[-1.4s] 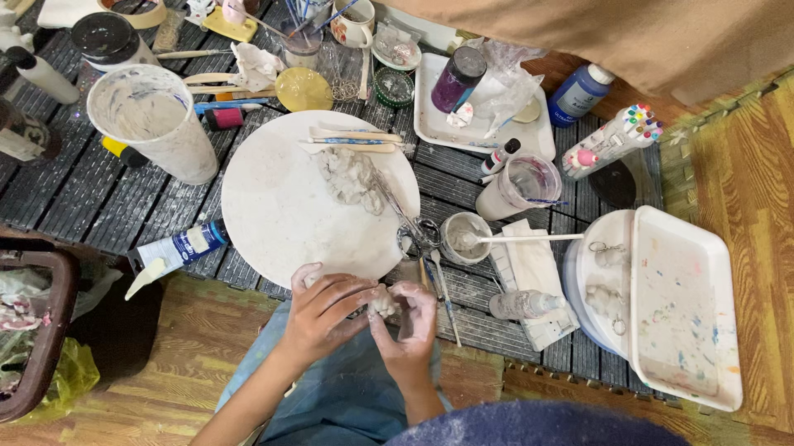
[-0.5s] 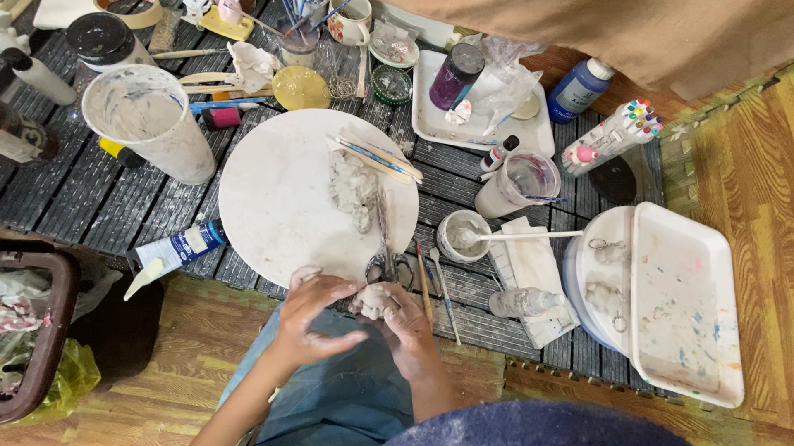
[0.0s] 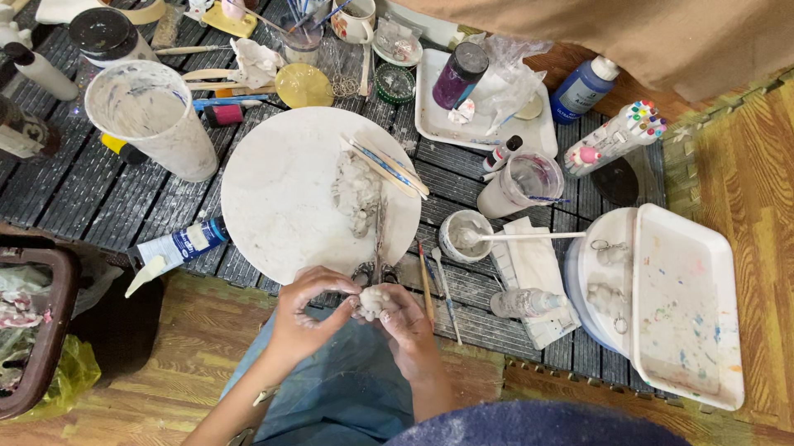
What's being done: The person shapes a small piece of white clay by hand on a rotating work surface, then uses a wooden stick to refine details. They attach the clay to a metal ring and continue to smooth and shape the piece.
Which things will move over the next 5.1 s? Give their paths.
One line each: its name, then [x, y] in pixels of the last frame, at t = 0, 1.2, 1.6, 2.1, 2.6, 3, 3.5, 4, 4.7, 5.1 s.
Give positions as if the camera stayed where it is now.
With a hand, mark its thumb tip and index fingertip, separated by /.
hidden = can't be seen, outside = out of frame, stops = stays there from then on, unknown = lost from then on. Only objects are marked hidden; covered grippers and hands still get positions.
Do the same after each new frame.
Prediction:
left hand: [352, 302]/[352, 290] [360, 307]/[362, 290] [361, 307]/[362, 291] [359, 298]/[357, 292] [386, 308]/[381, 285] [372, 293]/[381, 277] [372, 318]/[388, 301] [351, 309]/[350, 282] [366, 302]/[369, 286] [363, 287]/[362, 282]
right hand: [384, 312]/[377, 290] [393, 310]/[381, 290] [392, 314]/[384, 293] [384, 313]/[380, 292] [382, 311]/[387, 288] [382, 312]/[386, 289] [383, 312]/[389, 285] [406, 300]/[388, 284] [400, 303]/[387, 284] [395, 306]/[383, 286]

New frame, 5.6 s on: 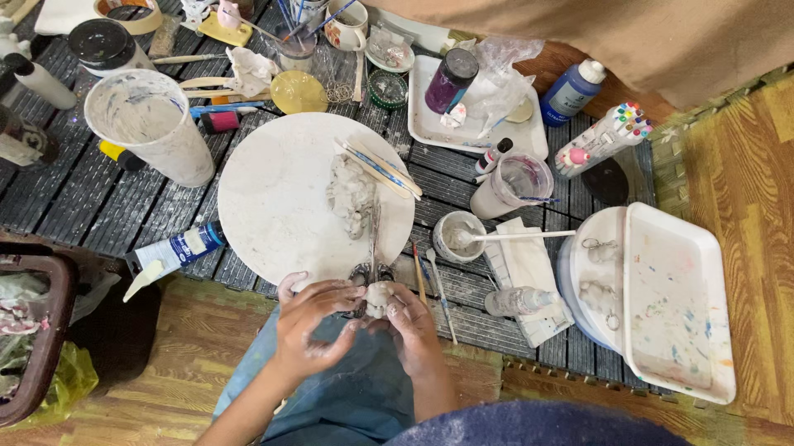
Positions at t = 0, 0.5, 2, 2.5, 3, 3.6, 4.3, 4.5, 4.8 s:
small gray-white clay figure: [378, 299] [377, 299] [314, 264] [324, 262] [307, 237] [300, 246] [309, 264] stops
left hand: [359, 318]/[349, 306] [349, 313]/[345, 281] [319, 276]/[307, 242] [330, 276]/[316, 242] [303, 260]/[303, 215] [297, 288]/[288, 240] [311, 183]/[308, 156] [312, 164]/[311, 141] [321, 143]/[313, 118]
right hand: [393, 305]/[381, 286] [392, 307]/[380, 287] [503, 337]/[534, 340] [554, 345]/[588, 353] [345, 266]/[354, 244] [378, 257]/[386, 236] [445, 135]/[447, 122] [399, 127]/[396, 118] [360, 131]/[357, 121]

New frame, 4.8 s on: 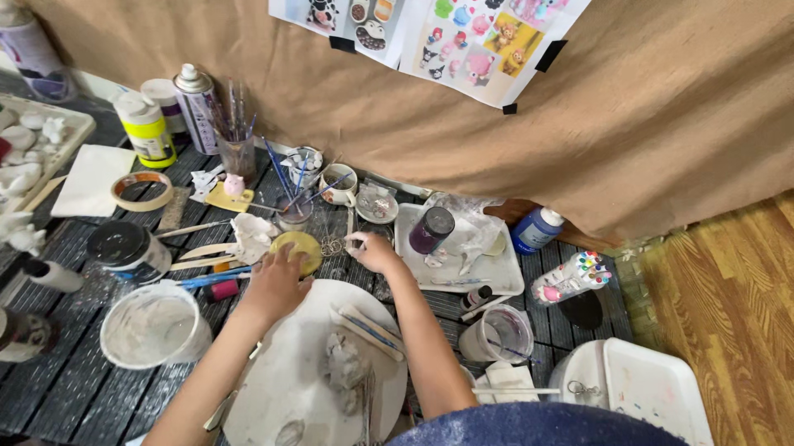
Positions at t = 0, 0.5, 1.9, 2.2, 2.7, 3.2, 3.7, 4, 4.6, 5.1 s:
left hand: [310, 282]/[303, 255] [303, 302]/[300, 274] [364, 386]/[354, 335] [364, 381]/[355, 332] [361, 378]/[350, 321] [346, 357]/[340, 312] [314, 264]/[297, 238] [312, 251]/[296, 229] [310, 257]/[291, 237] [306, 259]/[290, 240]
right hand: [350, 252]/[348, 241] [390, 224]/[390, 218] [406, 334]/[394, 327] [403, 330]/[392, 322] [397, 321]/[387, 315] [386, 306]/[376, 307] [393, 194]/[396, 189] [361, 220]/[366, 209] [359, 236]/[359, 233] [360, 238]/[364, 234]

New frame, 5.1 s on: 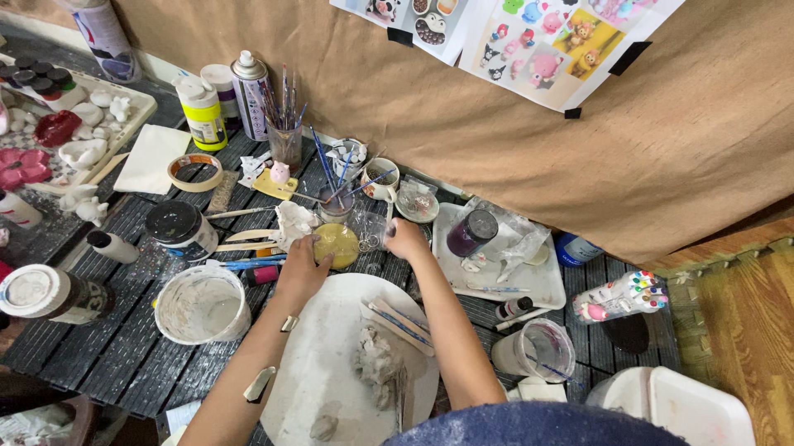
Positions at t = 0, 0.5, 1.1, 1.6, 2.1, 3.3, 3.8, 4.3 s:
metal key ring with chain: [376, 243] [417, 236] [374, 371] [372, 364] [354, 362] [375, 371] [379, 377] [384, 381]
left hand: [331, 256]/[315, 237] [327, 260]/[313, 238] [363, 389]/[365, 356] [358, 387]/[360, 356] [335, 383]/[338, 369] [364, 389]/[361, 371] [363, 396]/[359, 390] [371, 392]/[367, 371]
right hand: [384, 237]/[389, 233] [422, 227]/[418, 226] [386, 394]/[383, 370] [389, 375]/[390, 358] [375, 363]/[382, 352] [389, 376]/[391, 370] [405, 381]/[399, 370] [397, 385]/[395, 382]

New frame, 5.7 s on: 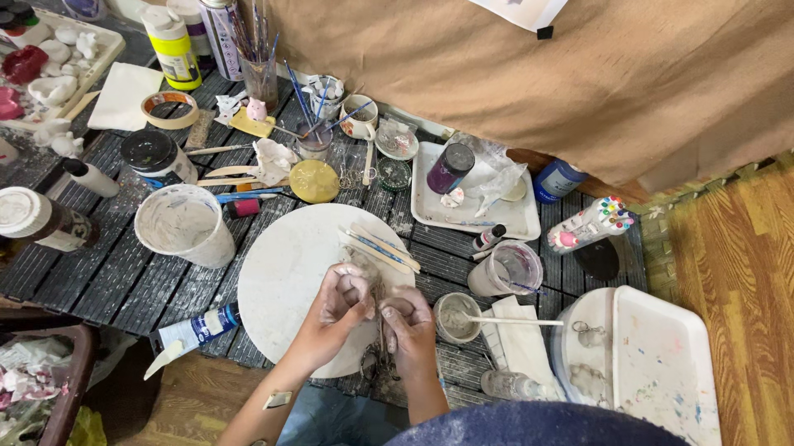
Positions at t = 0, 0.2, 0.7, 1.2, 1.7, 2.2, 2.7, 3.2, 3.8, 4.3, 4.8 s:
left hand: [366, 307]/[364, 278] [365, 285]/[363, 261] [346, 341]/[353, 340] [364, 344]/[364, 334] [382, 326]/[382, 315] [380, 328]/[381, 319] [377, 335]/[375, 318] [378, 340]/[384, 319] [383, 336]/[381, 322] [381, 338]/[380, 328] [384, 350]/[385, 329]
right hand: [387, 308]/[392, 300] [390, 305]/[391, 300] [406, 304]/[405, 297] [399, 315]/[402, 310] [396, 320]/[402, 313] [396, 321]/[404, 316] [393, 327]/[401, 311] [398, 329]/[411, 314] [402, 327]/[413, 317] [400, 335]/[418, 328] [398, 335]/[412, 331]

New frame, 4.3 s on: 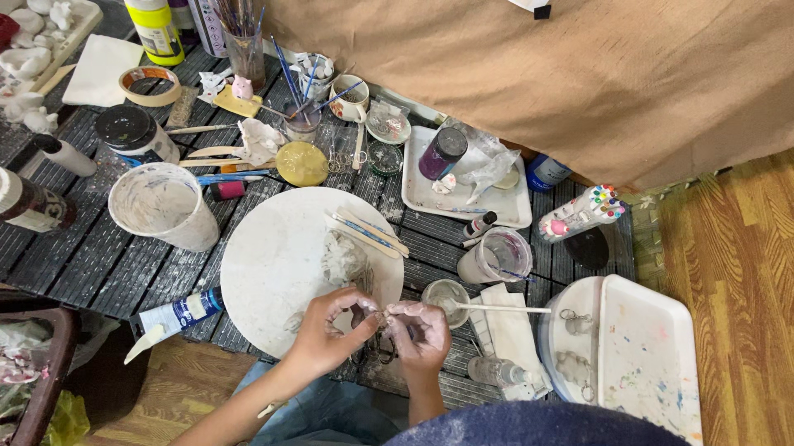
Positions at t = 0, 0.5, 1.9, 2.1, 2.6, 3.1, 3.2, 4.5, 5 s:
left hand: [374, 321]/[373, 312] [377, 332]/[377, 311] [283, 312]/[280, 301] [246, 328]/[244, 315] [268, 342]/[266, 327] [413, 343]/[418, 336] [430, 337]/[435, 331] [442, 308]/[438, 309] [439, 303]/[435, 303]
right hand: [393, 319]/[411, 312] [391, 319]/[405, 314] [350, 271]/[356, 262] [353, 268]/[358, 262] [402, 290]/[409, 281] [475, 344]/[478, 339] [476, 343]/[479, 338] [476, 355]/[471, 351] [470, 352]/[467, 350]

